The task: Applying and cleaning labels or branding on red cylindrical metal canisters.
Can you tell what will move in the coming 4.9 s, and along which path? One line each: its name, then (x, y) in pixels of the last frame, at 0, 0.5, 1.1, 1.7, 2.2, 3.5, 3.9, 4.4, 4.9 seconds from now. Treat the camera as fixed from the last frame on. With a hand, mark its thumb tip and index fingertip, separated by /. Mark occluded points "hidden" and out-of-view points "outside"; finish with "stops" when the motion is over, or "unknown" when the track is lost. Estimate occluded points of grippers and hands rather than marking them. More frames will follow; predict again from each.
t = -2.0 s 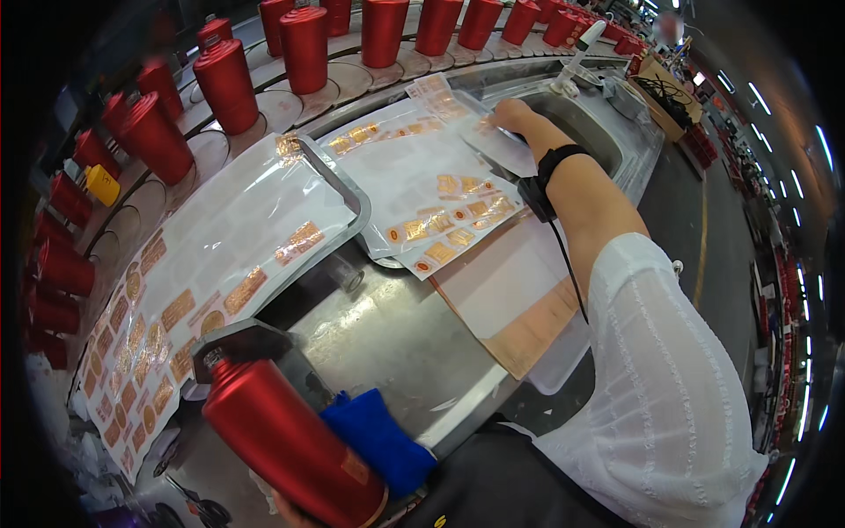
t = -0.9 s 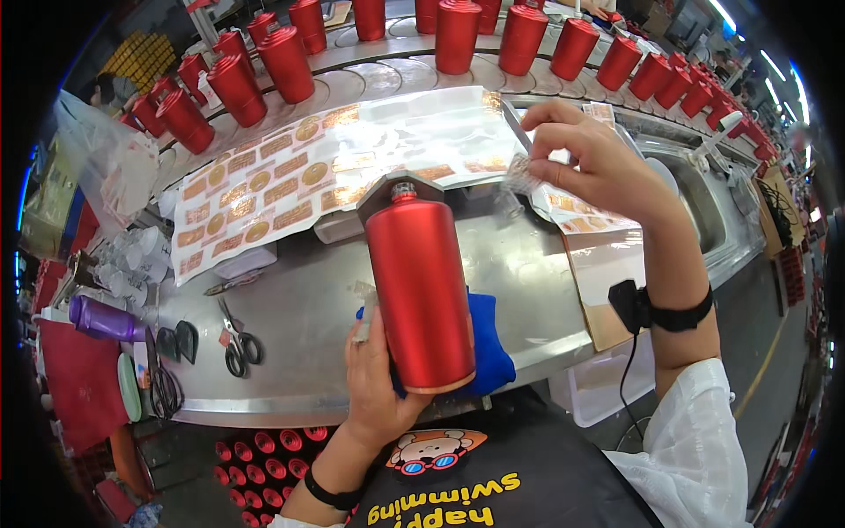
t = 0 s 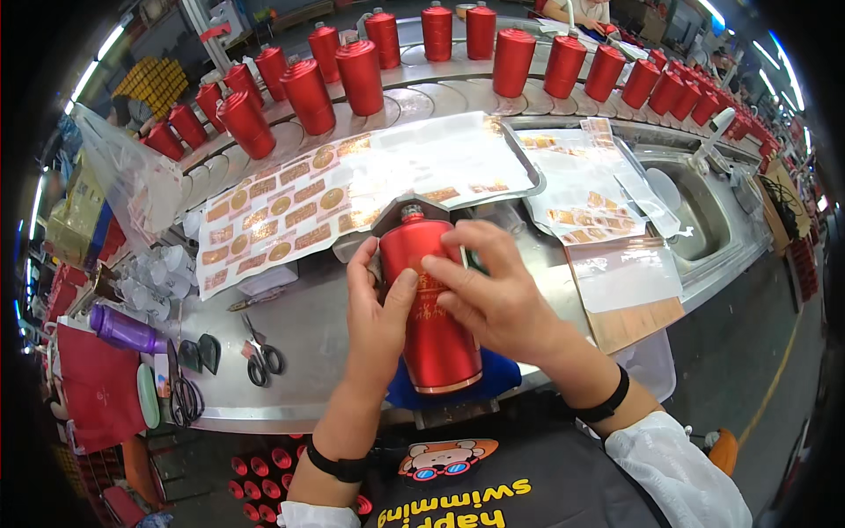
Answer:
green squeegee: hidden (472, 264) (476, 348) (469, 356) (468, 355) (476, 265) (454, 261) (483, 289) (472, 272)
gold square-emblem decal: (425, 290) (426, 281) (427, 279) (425, 279) (422, 273) (426, 283) stops
left hand: (409, 272)/(376, 240) (418, 275)/(380, 242) (420, 274)/(380, 238) (420, 278)/(382, 238) (417, 273)/(383, 234) (426, 298)/(378, 251) (427, 303)/(381, 253) (420, 291)/(382, 250) (424, 298)/(380, 250)
right hand: (447, 292)/(442, 262) (447, 305)/(434, 261) (482, 325)/(465, 295) (476, 331)/(462, 302) (476, 331)/(463, 305) (479, 301)/(439, 260) (465, 291)/(418, 269) (481, 319)/(447, 283) (478, 289)/(462, 256)

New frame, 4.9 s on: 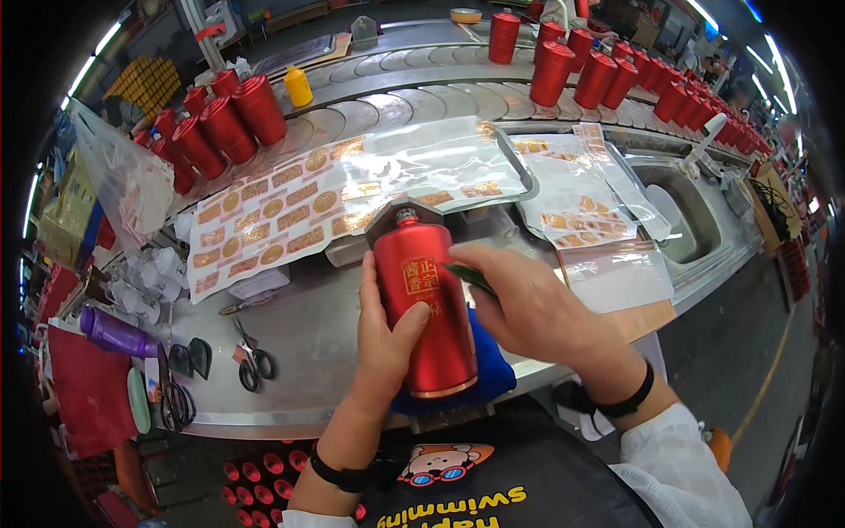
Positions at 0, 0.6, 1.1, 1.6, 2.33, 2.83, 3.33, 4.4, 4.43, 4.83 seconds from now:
red metal canister with square gold emblem: (425, 308) (425, 308) (425, 307) (425, 307) (397, 340) (234, 505) (239, 480) (255, 440) (255, 440) hidden
plain red metal canister: hidden hidden hidden hidden (410, 72) (510, 42) (595, 33) (677, 99) (671, 101) (521, 270)
green squeegee: (469, 276) (435, 240) (459, 230) (472, 293) hidden hidden hidden hidden hidden hidden
gold square-emblem decal: (421, 285) (432, 284) (426, 285) (424, 285) (295, 444) (241, 511) hidden hidden hidden hidden
left hand: (420, 302)/(374, 254) (449, 387)/(389, 320) (449, 389)/(389, 323) (420, 303)/(408, 244) (358, 329)/(357, 312) outside (215, 481)/(212, 486) (274, 423)/(261, 421) (275, 426)/(264, 423) (333, 449)/(310, 386)
right hand: (474, 293)/(459, 260) (440, 248)/(453, 230) (454, 242)/(462, 221) (465, 307)/(464, 283) (409, 40)/(429, 37) unknown

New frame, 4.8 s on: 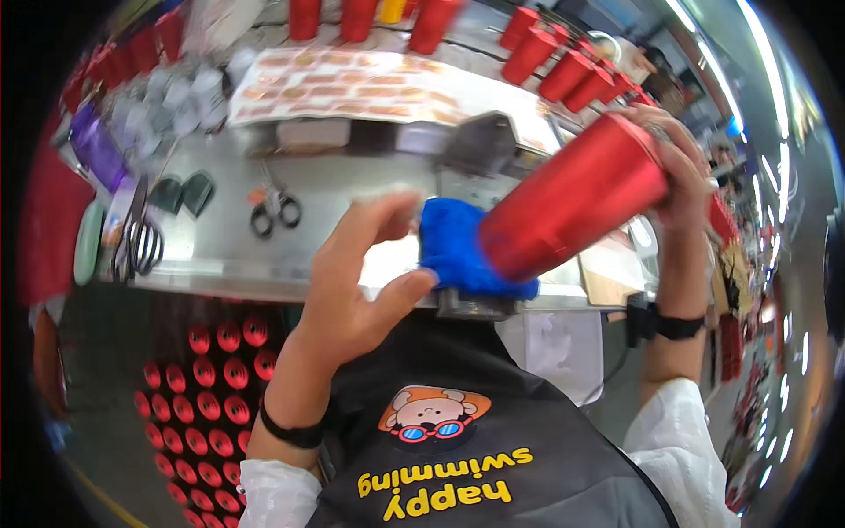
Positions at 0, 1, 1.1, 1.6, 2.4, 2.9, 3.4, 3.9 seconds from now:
plain red metal canister: (574, 198) (487, 202) (489, 202) (492, 201) (182, 100) (198, 102) stops
embossed red metal canister: hidden (608, 80) (608, 80) (608, 80) (608, 80) (486, 39) (537, 53) (550, 206)
left hand: (421, 279)/(409, 209) (487, 293)/(465, 194) (483, 283)/(469, 193) (502, 171)/(459, 144) (192, 105)/(129, 107) (157, 140)/(108, 135) (280, 135)/(231, 80) (566, 162)/(530, 135)
right hand: (660, 153)/(636, 123) (539, 198)/(523, 185) (534, 209)/(521, 191) (532, 232)/(524, 199) (580, 128)/(569, 109) (508, 25)/(504, 12) (544, 28)/(553, 32) (560, 107)/(535, 117)

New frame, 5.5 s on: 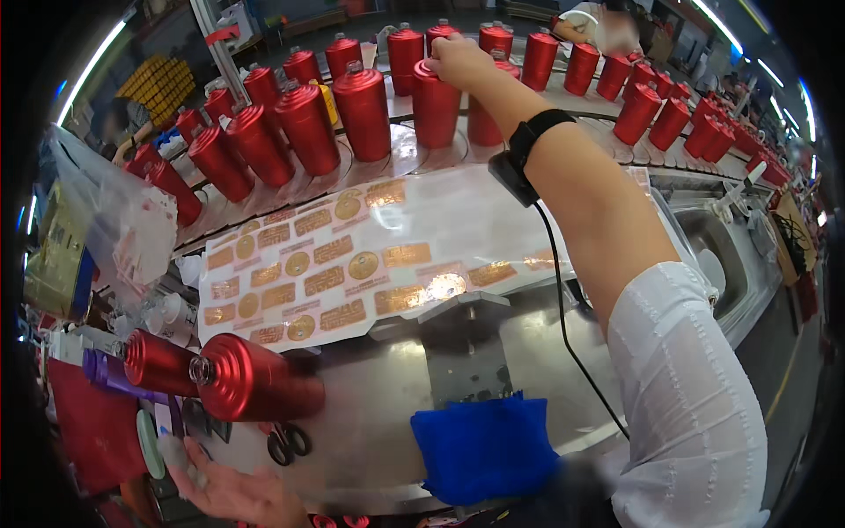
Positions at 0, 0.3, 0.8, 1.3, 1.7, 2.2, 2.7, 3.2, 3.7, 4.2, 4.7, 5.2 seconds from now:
embossed red metal canister: (436, 106) (484, 97) (502, 439) (472, 405) (461, 410) (446, 408) (450, 406) (458, 406) (486, 412) stops
gold Chinese-character decal: hidden hidden hidden hidden (627, 261) (627, 261) (632, 262) (654, 252) (604, 210) (495, 209) (536, 246) (484, 389)
left hand: (255, 464)/(169, 454) (357, 486)/(267, 418) (496, 408)/(501, 371) (449, 373)/(453, 346) (434, 390)/(427, 347) (399, 387)/(415, 354) (405, 377)/(428, 353) (416, 381)/(435, 353) (473, 401)/(451, 343) (475, 406)/(455, 348) (446, 375)/(464, 346) (491, 427)/(425, 354)
right hand: (427, 65)/(433, 57) (497, 36)/(508, 42) (525, 312)/(499, 311) (582, 313)/(568, 292) (653, 248)/(642, 247) (669, 278)/(661, 269) (644, 271)/(654, 260) (665, 236)/(667, 231) (609, 193)/(610, 187) (513, 181)/(516, 177) (563, 220)/(574, 215) (491, 354)/(502, 338)

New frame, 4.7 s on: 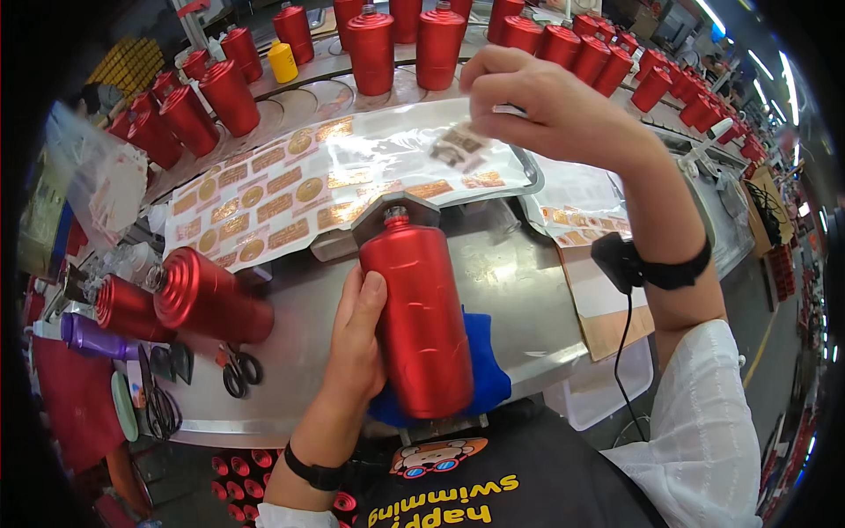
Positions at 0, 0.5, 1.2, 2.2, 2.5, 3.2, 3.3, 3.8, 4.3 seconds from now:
gold Chinese-character decal: (457, 148) (418, 295) (409, 295) (408, 294) (406, 294) (406, 296) (405, 297) (399, 292) (397, 294)
left hand: (374, 272)/(399, 254) (419, 324)/(360, 262) (414, 318)/(362, 262) (409, 315)/(364, 263) (403, 311)/(362, 259) (401, 310)/(361, 257) (404, 311)/(363, 258) (393, 310)/(359, 256) unknown
right hand: (480, 122)/(491, 117) (416, 248)/(426, 233) (393, 244)/(406, 227) (392, 240)/(405, 224) (389, 243)/(406, 224) (390, 244)/(404, 227) (389, 239)/(403, 224) (435, 300)/(447, 238) (437, 280)/(435, 238)

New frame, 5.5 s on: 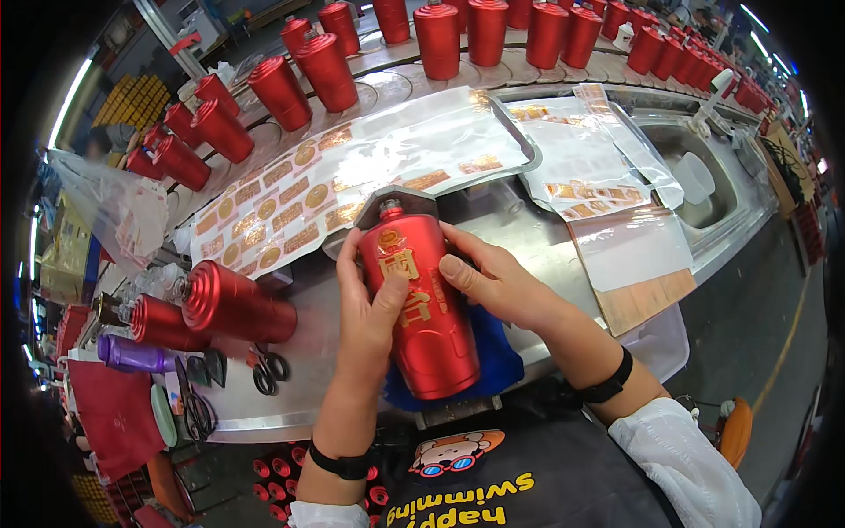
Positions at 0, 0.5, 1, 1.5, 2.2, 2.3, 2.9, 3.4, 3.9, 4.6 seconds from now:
green squeegee: hidden hidden hidden hidden (465, 273) (464, 271) (468, 269) (478, 236) (476, 231) (452, 229)
left hand: (402, 269)/(364, 232) (404, 264)/(360, 227) (426, 292)/(355, 230) (416, 254)/(367, 216) (420, 300)/(352, 235) (409, 294)/(353, 233) (377, 248)/(373, 220) (380, 230)/(382, 222) (382, 237)/(382, 223) (395, 236)/(388, 223)
right hand: (438, 262)/(440, 230) (443, 264)/(441, 234) (434, 291)/(441, 229) (442, 276)/(441, 232) (433, 289)/(437, 231) (436, 288)/(438, 232) (440, 286)/(437, 231) (459, 215)/(444, 199) (452, 221)/(436, 205) (428, 214)/(414, 198)

